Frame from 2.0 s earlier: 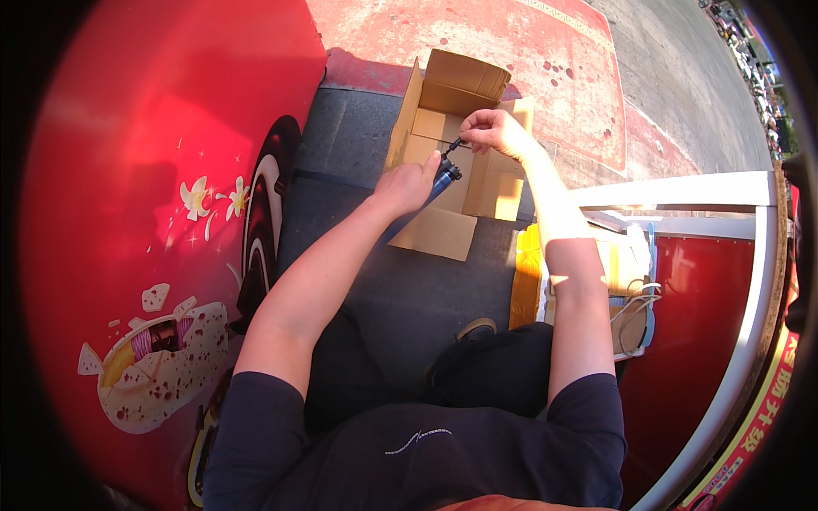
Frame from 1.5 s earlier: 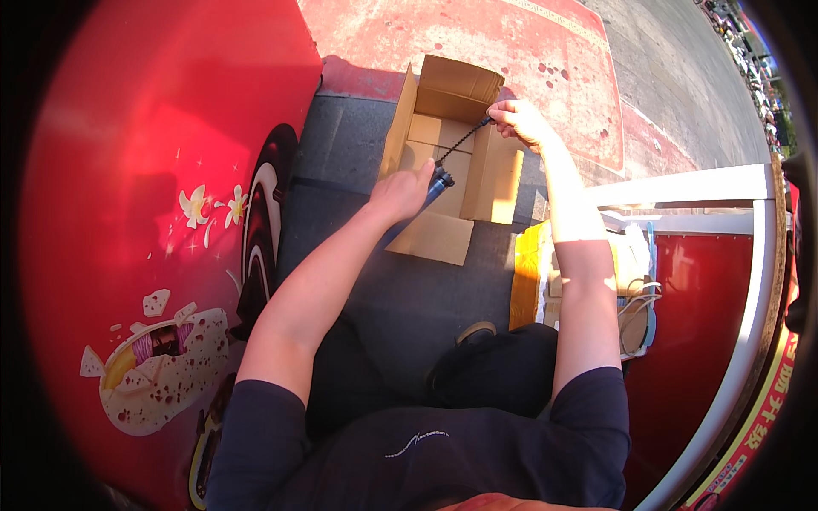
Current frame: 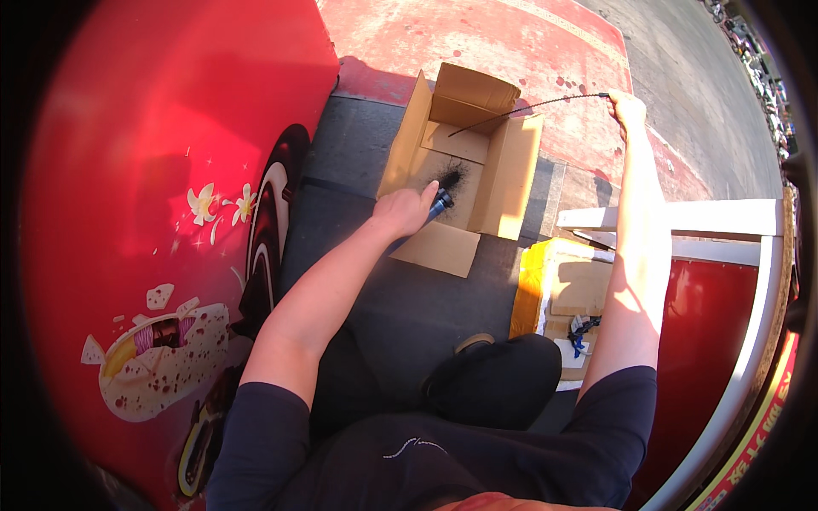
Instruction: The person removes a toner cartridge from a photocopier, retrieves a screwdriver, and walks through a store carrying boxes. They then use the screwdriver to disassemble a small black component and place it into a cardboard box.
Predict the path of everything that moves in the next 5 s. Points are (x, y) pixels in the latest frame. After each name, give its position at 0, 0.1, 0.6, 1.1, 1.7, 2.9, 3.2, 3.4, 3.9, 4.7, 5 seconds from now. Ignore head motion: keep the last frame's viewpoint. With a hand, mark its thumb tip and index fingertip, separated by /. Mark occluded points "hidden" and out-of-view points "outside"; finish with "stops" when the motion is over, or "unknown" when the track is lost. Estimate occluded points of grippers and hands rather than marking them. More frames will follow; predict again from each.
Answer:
blue and black toner cartridge: (409, 230) (409, 230) (411, 233) (415, 238) (425, 271) (546, 256) (553, 241) (553, 219) (539, 215) stops
thin black spiral rod: (527, 107) (531, 109) (511, 116) (473, 132) (473, 132) hidden hidden hidden hidden hidden hidden
left hand: (435, 185)/(414, 209) (435, 185)/(413, 209) (437, 184)/(418, 207) (450, 171)/(433, 194) (458, 171)/(453, 197) (450, 180)/(483, 192) (449, 192)/(480, 189) (452, 197)/(481, 186) (454, 206)/(481, 192) (455, 201)/(485, 189) (442, 198)/(484, 193)
right hand: (609, 91)/(606, 92) (603, 94)/(601, 96) (584, 121)/(581, 124) (603, 124)/(585, 125) (586, 193)/(566, 195) (499, 295)/(508, 273) (515, 241)/(517, 234) (511, 223)/(515, 220) (491, 222)/(501, 212) stops

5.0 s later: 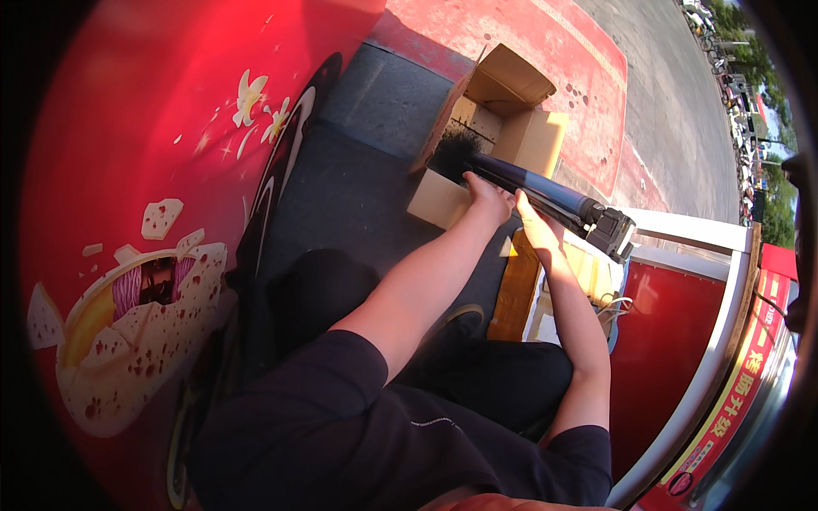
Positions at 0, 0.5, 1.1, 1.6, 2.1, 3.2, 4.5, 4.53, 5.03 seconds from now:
blue and black toner cartridge: (550, 197) (562, 199) (565, 200) (543, 212) (537, 219) (552, 218) (546, 215) (547, 215) (556, 211)
left hand: (461, 166)/(495, 170) (450, 166)/(501, 175) (460, 164)/(518, 176) (459, 168)/(505, 170) (449, 167)/(494, 173) (452, 162)/(490, 162) (454, 159)/(489, 161) (454, 161)/(488, 164) (451, 162)/(484, 153)
right hand: (518, 194)/(524, 186) (526, 195)/(530, 187) (534, 194)/(534, 186) (517, 206)/(519, 198) (518, 210)/(520, 199) (520, 211)/(523, 194) (524, 213)/(525, 197) (524, 213)/(525, 197) (535, 202)/(532, 191)

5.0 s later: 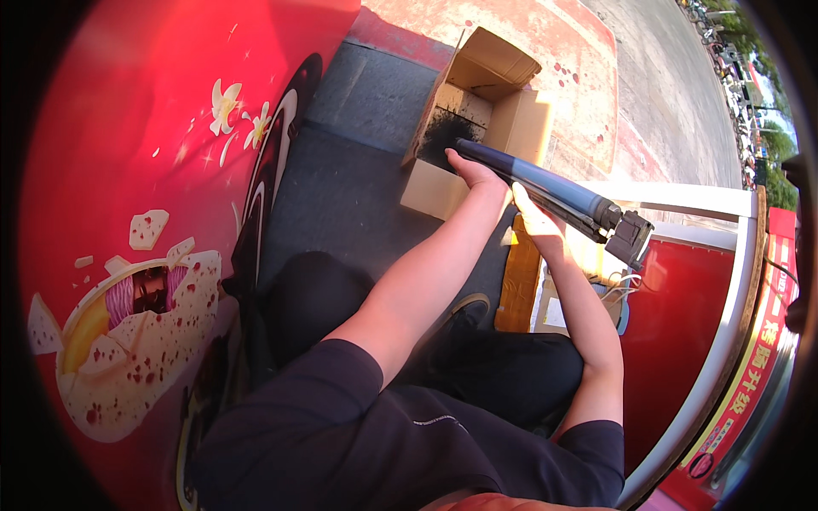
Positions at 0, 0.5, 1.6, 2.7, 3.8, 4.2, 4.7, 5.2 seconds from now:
blue and black toner cartridge: (552, 190) (569, 187) (529, 196) (537, 98) (536, 81) (539, 93) (538, 81) (508, 70)
left hand: (441, 151)/(475, 139) (446, 151)/(478, 145) (435, 147)/(472, 142) (434, 156)/(410, 157) (416, 157)/(408, 152) (415, 157)/(408, 153) (407, 160)/(403, 156) (407, 161)/(402, 157)
right hand: (529, 183)/(526, 172) (530, 181)/(532, 180) (494, 193)/(504, 185) (504, 104)/(519, 89) (507, 89)/(514, 90) (511, 100)/(519, 99) (505, 87)/(512, 84) (473, 80)/(479, 79)

